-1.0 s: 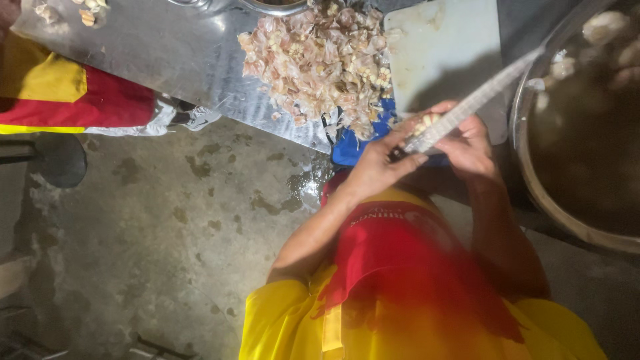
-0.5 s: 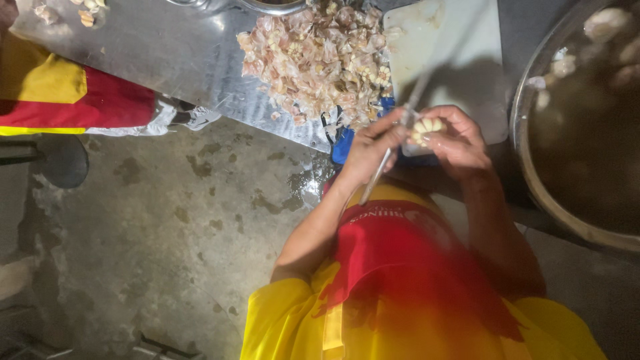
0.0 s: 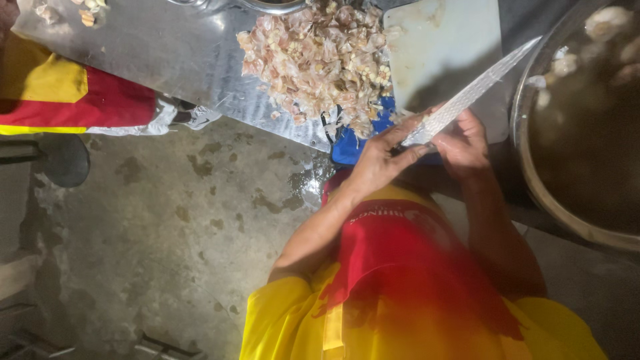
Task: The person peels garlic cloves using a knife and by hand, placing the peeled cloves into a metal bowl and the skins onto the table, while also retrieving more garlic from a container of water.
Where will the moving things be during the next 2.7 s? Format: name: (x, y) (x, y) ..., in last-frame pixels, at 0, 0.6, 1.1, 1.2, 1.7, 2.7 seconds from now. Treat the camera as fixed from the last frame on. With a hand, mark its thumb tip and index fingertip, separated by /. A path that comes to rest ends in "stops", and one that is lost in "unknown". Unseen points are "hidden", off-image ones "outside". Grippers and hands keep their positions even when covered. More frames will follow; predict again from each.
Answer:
long kitchen knife: (464, 98) (415, 86) (463, 94) (465, 91) (459, 85) (454, 86)
partly peeled garlic bulb: (436, 118) (435, 119) (426, 120) (428, 120) (434, 119) (428, 132)
left hand: (425, 155)/(425, 119) (399, 130)/(398, 112) (426, 154)/(420, 114) (426, 151)/(423, 115) (417, 146)/(413, 116) (422, 146)/(417, 115)
right hand: (430, 131)/(432, 113) (437, 125)/(439, 103) (432, 129)/(434, 108) (434, 131)/(435, 109) (437, 123)/(438, 108) (428, 135)/(419, 121)

